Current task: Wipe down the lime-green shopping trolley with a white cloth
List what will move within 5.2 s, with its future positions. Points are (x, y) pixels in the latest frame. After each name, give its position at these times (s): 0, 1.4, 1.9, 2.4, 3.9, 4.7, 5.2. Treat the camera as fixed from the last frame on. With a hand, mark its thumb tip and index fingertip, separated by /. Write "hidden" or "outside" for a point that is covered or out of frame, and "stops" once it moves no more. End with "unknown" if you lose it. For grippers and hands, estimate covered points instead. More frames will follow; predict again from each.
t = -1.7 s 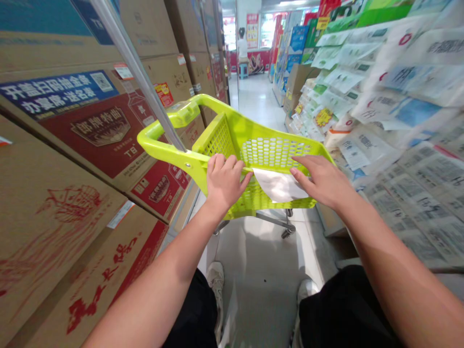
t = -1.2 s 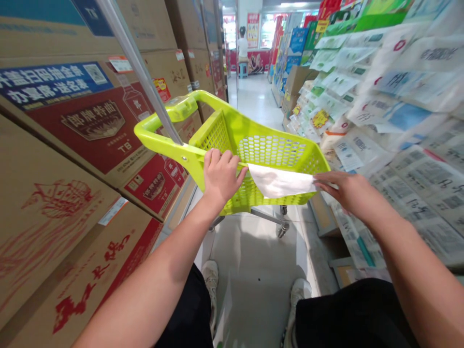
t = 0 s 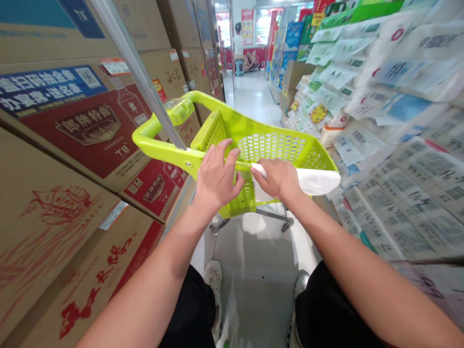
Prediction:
lime-green shopping trolley: (243, 152) (247, 157) (254, 152) stops
white cloth: (297, 182) (308, 180) (295, 180) (322, 185) (291, 183) (297, 184) (305, 191)
left hand: (238, 173)/(240, 152) (240, 166)/(237, 164) (255, 170)/(251, 169) (237, 162)/(235, 162) (247, 173)/(244, 169) (241, 168)/(237, 169) (230, 165)/(228, 166)
right hand: (253, 167)/(259, 168) (281, 165)/(289, 169) (256, 162)/(258, 171) (314, 168)/(316, 174) (257, 165)/(259, 172) (257, 170)/(258, 169) (276, 176)/(282, 177)

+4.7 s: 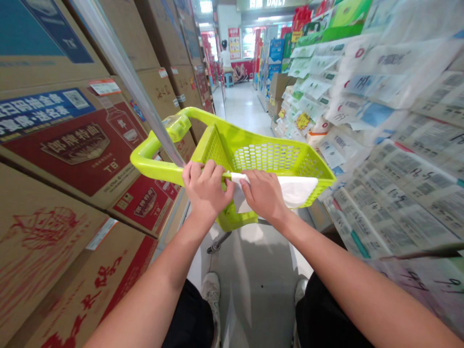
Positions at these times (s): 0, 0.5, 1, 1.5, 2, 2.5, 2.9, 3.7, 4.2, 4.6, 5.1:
white cloth: (281, 190) (290, 196) (279, 190) (291, 188) (268, 191) (293, 189) (271, 191) (274, 189) (289, 189) (273, 190) (289, 187)
left hand: (227, 179)/(224, 180) (216, 176)/(215, 177) (234, 177)/(234, 175) (218, 173)/(218, 167) (230, 180)/(226, 166) (228, 174)/(226, 169) (244, 183)/(239, 171) (243, 181)/(239, 171) (238, 180)/(237, 171) (244, 179)/(239, 167) (239, 177)/(235, 163)
right hand: (242, 180)/(245, 178) (262, 184)/(269, 184) (243, 177)/(248, 178) (271, 180)/(283, 181) (232, 179)/(245, 182) (275, 182)/(285, 180) (242, 184)/(245, 182) (247, 169)/(249, 160) (273, 172)/(281, 180) (238, 172)/(248, 180) (276, 167)/(280, 174)

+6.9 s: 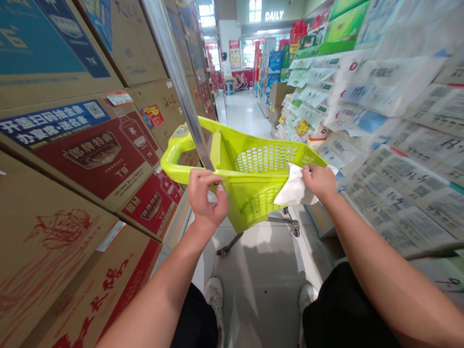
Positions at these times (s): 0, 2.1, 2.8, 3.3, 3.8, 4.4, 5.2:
white cloth: (301, 186) (284, 190) (280, 191) (258, 194) (295, 188) (258, 193) (253, 196)
left hand: (222, 188)/(224, 184) (208, 172)/(207, 172) (200, 169)/(199, 171) (208, 175)/(208, 176) (190, 173)/(194, 174) (195, 174)/(196, 175) (205, 174)/(206, 176)
right hand: (306, 169)/(306, 174) (270, 171)/(277, 177) (268, 169)/(277, 181) (243, 168)/(246, 181) (287, 171)/(289, 179) (245, 171)/(243, 161) (236, 171)/(236, 173)

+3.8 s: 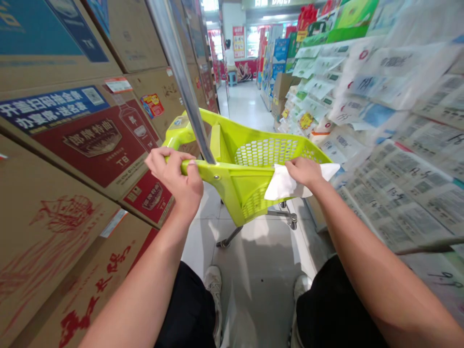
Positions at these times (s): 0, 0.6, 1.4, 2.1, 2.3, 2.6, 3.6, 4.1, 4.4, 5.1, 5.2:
lime-green shopping trolley: (252, 164) (253, 159) (256, 159) (268, 170) (283, 166) (292, 169) (286, 169) (288, 156) (282, 164) (275, 164) (273, 162)
white cloth: (296, 181) (258, 184) (253, 187) (309, 190) (284, 198) (309, 195) (341, 190) (285, 190) (331, 187) (322, 189) (328, 189)
left hand: (190, 161)/(194, 163) (195, 162)/(196, 163) (205, 163)/(206, 164) (217, 169)/(209, 167) (233, 172)/(228, 168) (245, 171)/(241, 165) (242, 159)/(237, 159) (242, 158)/(238, 157) (234, 155)/(230, 154) (218, 150)/(216, 151) (217, 150)/(216, 151)
right hand: (288, 164)/(290, 172) (245, 161)/(244, 151) (236, 161)/(236, 164) (297, 169)/(303, 180) (274, 168)/(275, 182) (298, 168)/(300, 182) (332, 168)/(332, 177) (275, 163)/(273, 160) (326, 165)/(324, 172) (319, 162)/(318, 171) (331, 162)/(330, 173)

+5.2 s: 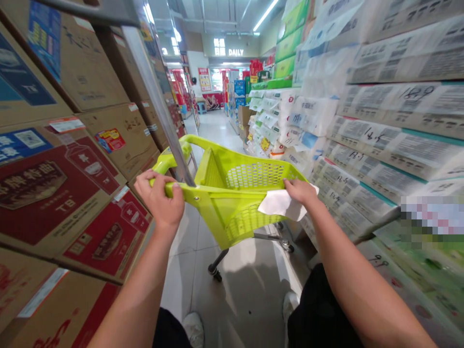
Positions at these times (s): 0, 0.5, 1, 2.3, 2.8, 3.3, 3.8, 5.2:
lime-green shopping trolley: (232, 189) (235, 188) (225, 190) (232, 181) (227, 180) (222, 184) (222, 183) (205, 192)
white cloth: (286, 202) (238, 209) (266, 202) (236, 203) (232, 200) (255, 195) (223, 203) hidden
left hand: (177, 185)/(176, 186) (172, 185)/(173, 186) (166, 185)/(168, 185) (172, 182)/(173, 183) (173, 183)/(174, 183) (167, 185)/(168, 185) (175, 189)/(173, 185) (209, 204)/(193, 180)
right hand: (283, 180)/(286, 187) (227, 191)/(233, 195) (262, 186)/(264, 191) (238, 192)/(239, 190) (227, 198)/(231, 183) (254, 184)/(256, 182) (230, 190)/(223, 182) unknown

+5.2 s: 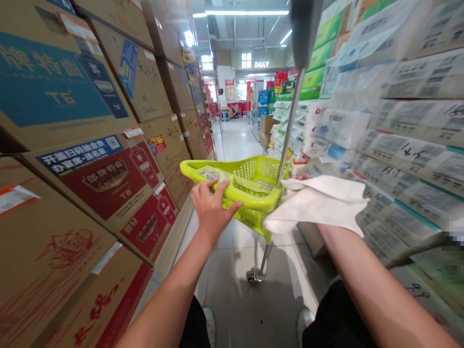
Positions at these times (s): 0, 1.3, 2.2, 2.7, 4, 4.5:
lime-green shopping trolley: (245, 191) (274, 218) (274, 218) (274, 218) (260, 204) (257, 202)
white cloth: hidden (281, 205) (266, 202) (270, 190) (264, 197) (263, 188)
left hand: (241, 203)/(228, 181) (243, 153)/(247, 153) (257, 177)/(249, 159) (231, 176)/(236, 152) (218, 174)/(216, 188) (223, 174)/(221, 185)

